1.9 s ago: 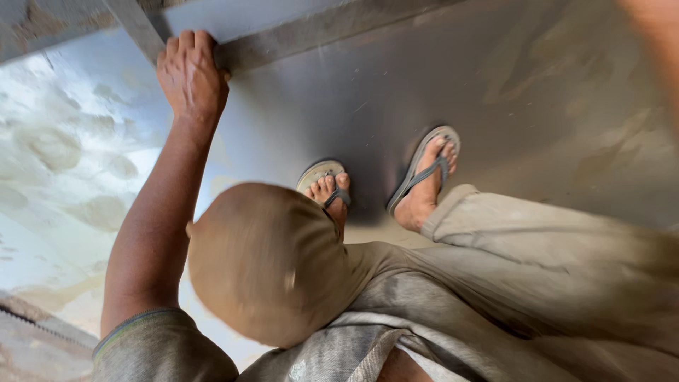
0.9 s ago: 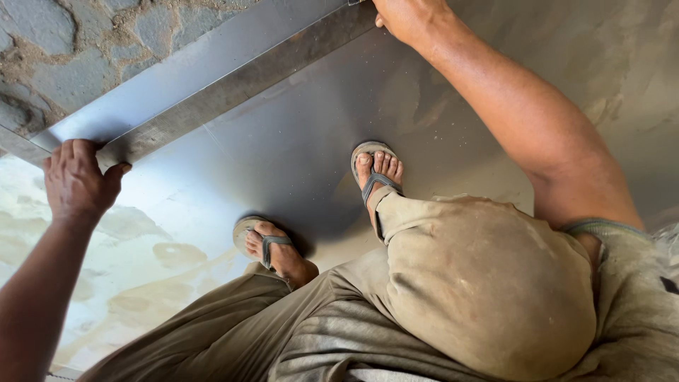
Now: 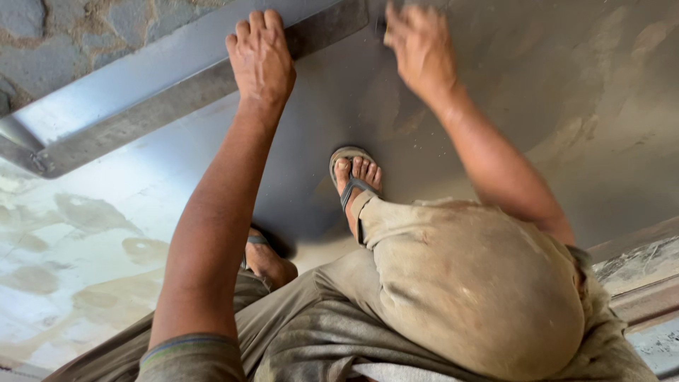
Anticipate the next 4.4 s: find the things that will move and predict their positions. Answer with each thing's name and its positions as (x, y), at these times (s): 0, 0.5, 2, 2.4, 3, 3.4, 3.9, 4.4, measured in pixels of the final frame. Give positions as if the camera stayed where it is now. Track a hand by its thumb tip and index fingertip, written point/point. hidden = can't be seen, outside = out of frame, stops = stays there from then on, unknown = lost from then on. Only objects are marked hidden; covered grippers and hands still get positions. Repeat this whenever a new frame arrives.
L-shaped steel square: (207, 85) (210, 84) (340, 26) (340, 22) (327, 49) (304, 48) (298, 54) (295, 44)
small black and yellow scribing tool: (383, 28) (373, 35) outside outside (381, 29) (352, 62) (343, 61) (342, 54)
left hand: (268, 48)/(269, 31) (278, 59)/(270, 32) (238, 71)/(224, 53) (239, 71)/(233, 53) (229, 77)/(234, 78) (224, 101)/(207, 78) (219, 105)/(203, 84) (219, 102)/(203, 78)
right hand: (383, 36)/(384, 16) (379, 47)/(379, 38) (428, 11)/outside (436, 10)/outside (411, 44)/(420, 12) (359, 74)/(361, 61) (346, 67)/(348, 57) (352, 81)/(351, 69)

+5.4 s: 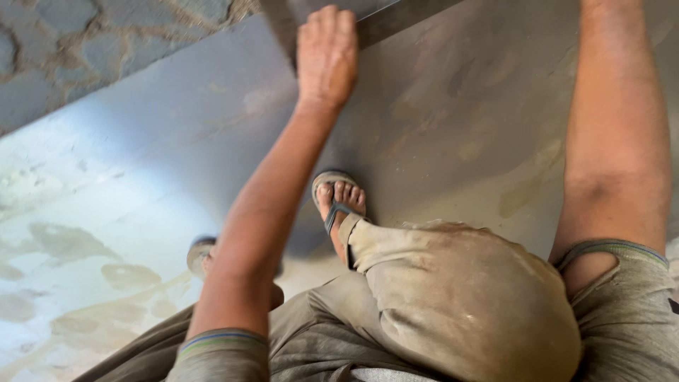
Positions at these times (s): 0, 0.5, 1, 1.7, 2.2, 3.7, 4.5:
L-shaped steel square: (408, 13) (341, 35) (339, 115) (334, 94) (307, 71) (304, 102) (281, 111)
small black and yellow scribing tool: (399, 9) outside (394, 81) (418, 65) (390, 43) (433, 73) (292, 124)
left hand: (349, 31)/(345, 17) (277, 91)/(248, 63) (259, 167)/(239, 143) (253, 128)/(226, 95) (211, 92)/(202, 75) (179, 132)/(162, 117) (169, 141)/(147, 128)

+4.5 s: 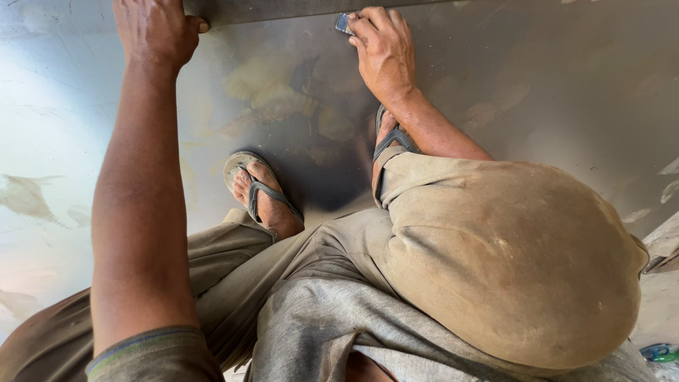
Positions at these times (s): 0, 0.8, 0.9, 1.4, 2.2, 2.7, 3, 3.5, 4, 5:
L-shaped steel square: (329, 5) outside outside outside outside outside outside outside outside outside
small black and yellow scribing tool: (346, 23) (346, 19) (349, 47) (381, 19) (383, 13) (383, 49) outside outside outside hidden
right hand: (352, 39)/(351, 20) (355, 38)/(352, 26) (358, 58)/(355, 51) (387, 30)/(386, 12) (389, 28)/(387, 14) (393, 69)/(394, 57) outside outside outside unknown

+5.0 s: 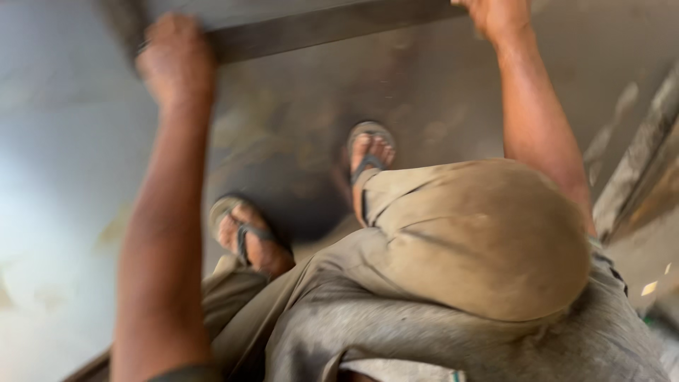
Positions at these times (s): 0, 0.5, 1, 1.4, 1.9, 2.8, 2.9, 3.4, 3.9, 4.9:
L-shaped steel square: (324, 27) (294, 48) (295, 48) (276, 49) (278, 33) (283, 50) (284, 47) (309, 48) (341, 40) (354, 36)
small black and yellow scribing tool: hidden hidden hidden (398, 14) outside (398, 15) (402, 13) (422, 6) (442, 48) (473, 22)
left hand: (193, 42)/(188, 29) (175, 101)/(141, 66) (160, 98)/(142, 74) (158, 63)/(152, 55) (171, 60)/(160, 43) (161, 79)/(152, 59) (161, 75)/(157, 52) (355, 37)/(354, 13) (404, 11)/(406, 3) (402, 15)/(409, 3)

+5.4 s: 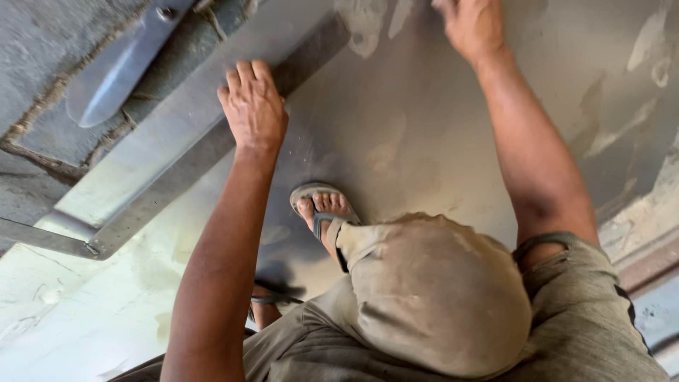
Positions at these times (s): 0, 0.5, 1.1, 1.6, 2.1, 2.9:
L-shaped steel square: (217, 143) (209, 87) (203, 106) (241, 155) (236, 171) (188, 228)
small black and yellow scribing tool: hidden hidden outside outside outside (308, 117)
left hand: (270, 90)/(260, 71) (270, 53)/(256, 34) (267, 60)/(256, 44) (295, 92)/(287, 89) (285, 117)/(281, 108) (275, 140)/(269, 131)

